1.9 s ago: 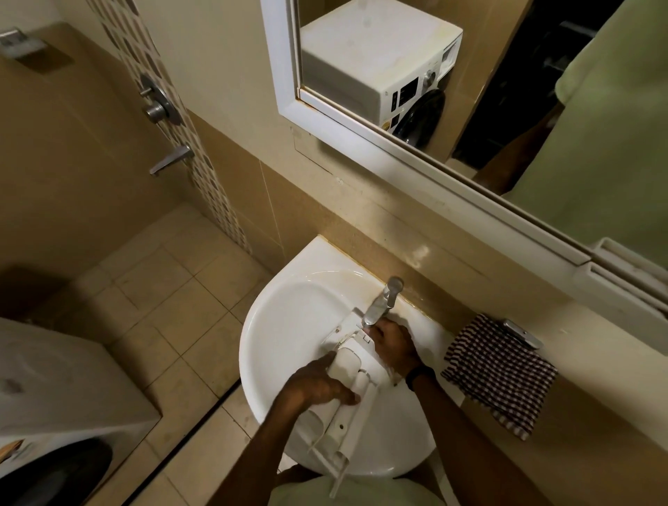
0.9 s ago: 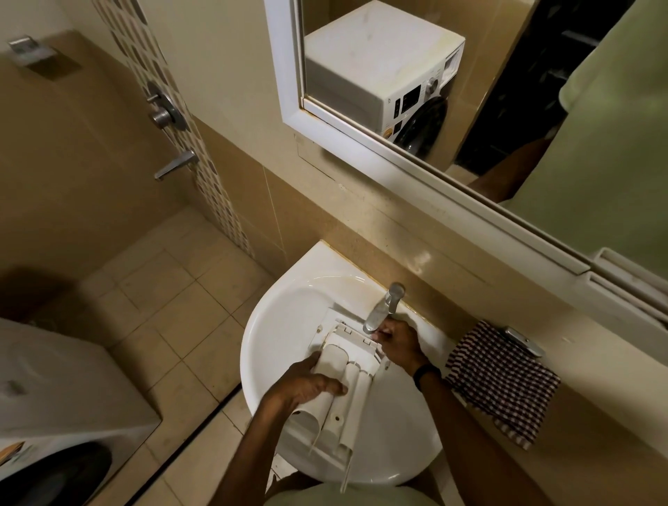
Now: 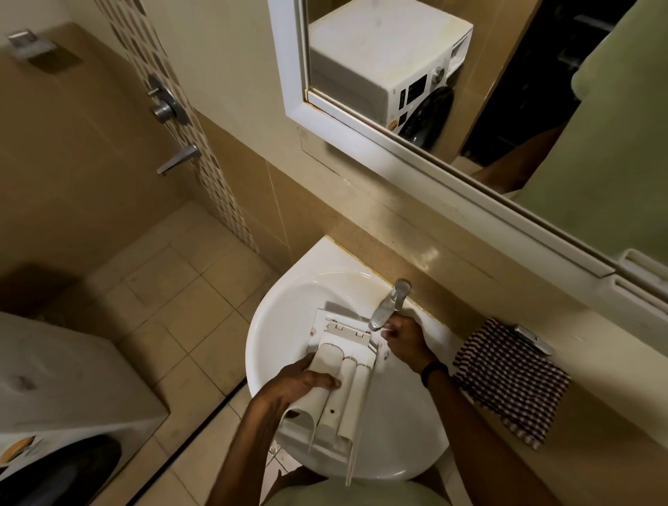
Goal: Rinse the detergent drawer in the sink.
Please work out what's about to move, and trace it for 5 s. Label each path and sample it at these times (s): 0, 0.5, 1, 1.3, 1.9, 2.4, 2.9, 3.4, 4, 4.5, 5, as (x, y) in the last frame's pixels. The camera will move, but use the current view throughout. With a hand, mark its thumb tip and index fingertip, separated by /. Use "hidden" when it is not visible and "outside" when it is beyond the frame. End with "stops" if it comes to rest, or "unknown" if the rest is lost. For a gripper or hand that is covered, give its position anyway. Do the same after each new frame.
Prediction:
white plastic detergent drawer: (335, 388) (339, 385) (340, 386) (341, 384) (346, 378) (347, 370) (344, 373) (347, 373) (356, 359) (345, 349) (341, 348)
left hand: (342, 387)/(334, 363) (340, 381)/(339, 377) (342, 378)/(339, 367) (341, 383)/(339, 350) (345, 379)/(342, 342) (349, 366)/(344, 341) (349, 371)/(341, 336) (351, 368)/(344, 336) (362, 342)/(355, 344) (352, 332)/(343, 333) (351, 335)/(341, 335)
right hand: (383, 335)/(378, 335) (377, 326)/(381, 328) (382, 331)/(382, 328) (389, 345)/(387, 324) (373, 362)/(373, 339) (382, 350)/(376, 331) (379, 361)/(377, 333) (370, 345)/(369, 319) (410, 364)/(386, 330) (408, 372)/(383, 336) (407, 368)/(374, 338)

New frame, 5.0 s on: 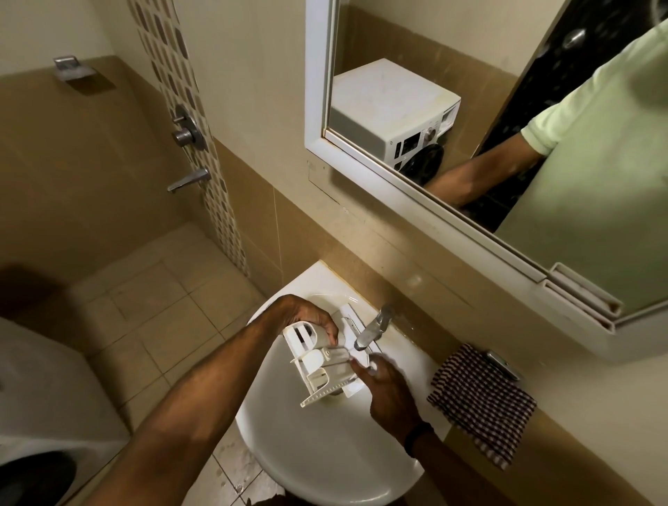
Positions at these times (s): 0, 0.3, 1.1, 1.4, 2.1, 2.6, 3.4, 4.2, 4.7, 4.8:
white plastic detergent drawer: (328, 361) (326, 365) (331, 375) (331, 379) (333, 387) (332, 389) (305, 408) (317, 380) (354, 371) (356, 366)
left hand: (338, 348)/(328, 350) (338, 351)/(328, 350) (341, 359)/(331, 351) (341, 363)/(330, 358) (348, 376)/(336, 360) (343, 377)/(335, 359) (299, 401)/(309, 379) (334, 385)/(299, 378) (337, 356)/(312, 340) (339, 359)/(316, 337)
right hand: (388, 390)/(359, 358) (390, 395)/(359, 362) (385, 395)/(361, 348) (389, 387)/(361, 344) (383, 390)/(359, 348) (386, 384)/(362, 344) (362, 378)/(372, 380) (332, 382)/(342, 372) (361, 365)/(368, 344) (362, 364)/(371, 343)

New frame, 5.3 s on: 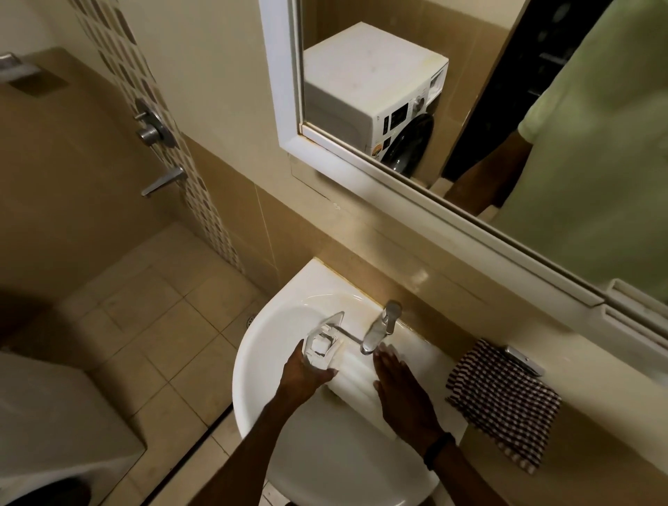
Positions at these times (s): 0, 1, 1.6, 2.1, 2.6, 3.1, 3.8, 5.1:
white plastic detergent drawer: (358, 376) (355, 377) (358, 372) (354, 368) (354, 365) (352, 364) (367, 355) (365, 371)
left hand: (337, 375)/(318, 342) (336, 374)/(314, 347) (335, 369)/(311, 345) (329, 365)/(315, 341) (332, 363)/(311, 335) (333, 364)/(311, 337) (353, 345)/(326, 320) (347, 365)/(324, 343)
right hand: (378, 381)/(377, 358) (380, 402)/(377, 367) (384, 393)/(388, 366) (382, 398)/(382, 367) (374, 393)/(377, 360) (365, 383)/(366, 353) (381, 376)/(384, 351) (385, 405)/(402, 375)

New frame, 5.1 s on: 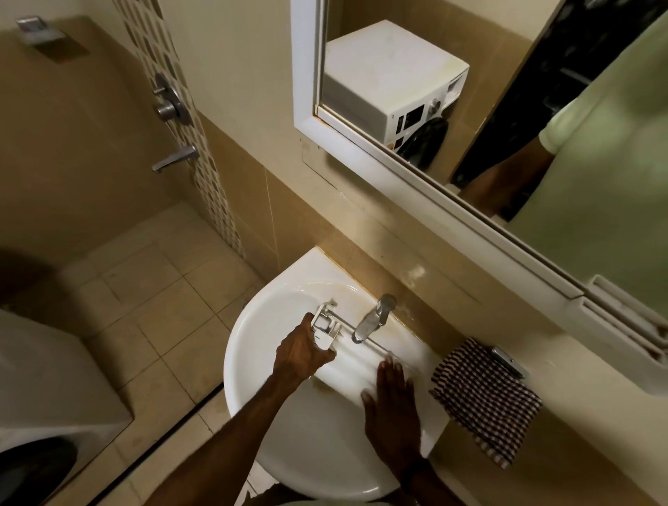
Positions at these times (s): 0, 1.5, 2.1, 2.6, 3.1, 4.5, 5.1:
white plastic detergent drawer: (355, 358) (354, 341) (351, 333) (353, 339) (353, 340) (340, 360) (299, 379)
left hand: (337, 351)/(317, 328) (337, 332)/(315, 311) (333, 333)/(314, 309) (334, 337)/(313, 312) (333, 339)/(313, 316) (317, 359)/(292, 348) (292, 396)/(259, 392)
right hand: (371, 393)/(390, 366) (360, 380)/(381, 355) (344, 369)/(337, 338) (353, 373)/(348, 343) (354, 377)/(353, 348) (394, 397)/(395, 386) (309, 376)/(330, 378)

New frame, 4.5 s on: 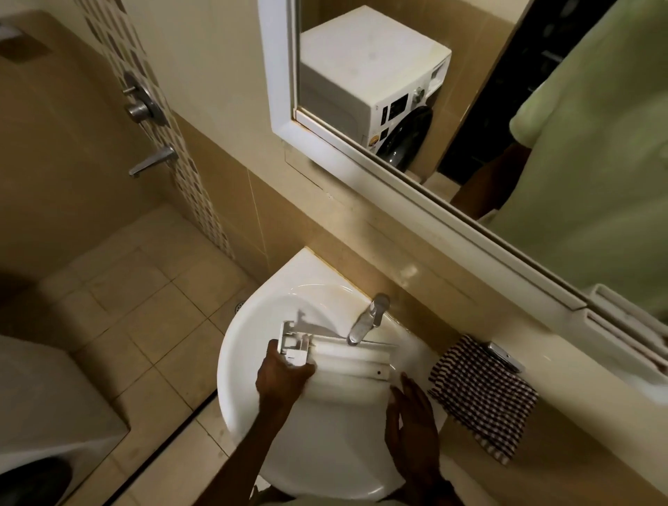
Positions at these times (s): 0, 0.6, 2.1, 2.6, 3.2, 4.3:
white plastic detergent drawer: (336, 365) (295, 388) (359, 385) (344, 363) (348, 360) (344, 358)
left hand: (312, 365)/(287, 356) (289, 406)/(255, 405) (342, 392)/(326, 326) (335, 365)/(320, 312) (336, 362)/(330, 306) (352, 380)/(344, 343)
right hand: (392, 399)/(393, 387) (305, 385)/(327, 383) (343, 383)/(359, 340) (343, 360)/(354, 344) (346, 369)/(360, 341) (351, 370)/(358, 353)

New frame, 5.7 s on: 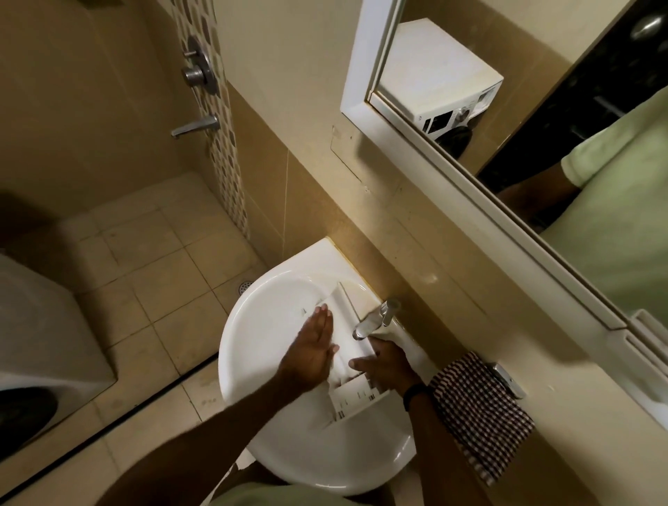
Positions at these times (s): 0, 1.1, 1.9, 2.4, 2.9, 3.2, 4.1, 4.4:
white plastic detergent drawer: (345, 353) (353, 376) (341, 357) (343, 360) (341, 361) (343, 360) (343, 348) (341, 346)
left hand: (335, 345)/(328, 315) (360, 341)/(338, 311) (369, 348)/(346, 308) (359, 339)/(357, 303) (354, 315)/(344, 293) (339, 295)/(330, 298) (357, 357)/(350, 334) (345, 364)/(350, 345)
right hand: (351, 363)/(360, 349) (377, 358)/(374, 370) (368, 343)/(358, 347) (366, 344)/(358, 353) (362, 344)/(357, 360) (360, 354)/(356, 358) (367, 354)/(356, 342) (362, 352)/(353, 339)

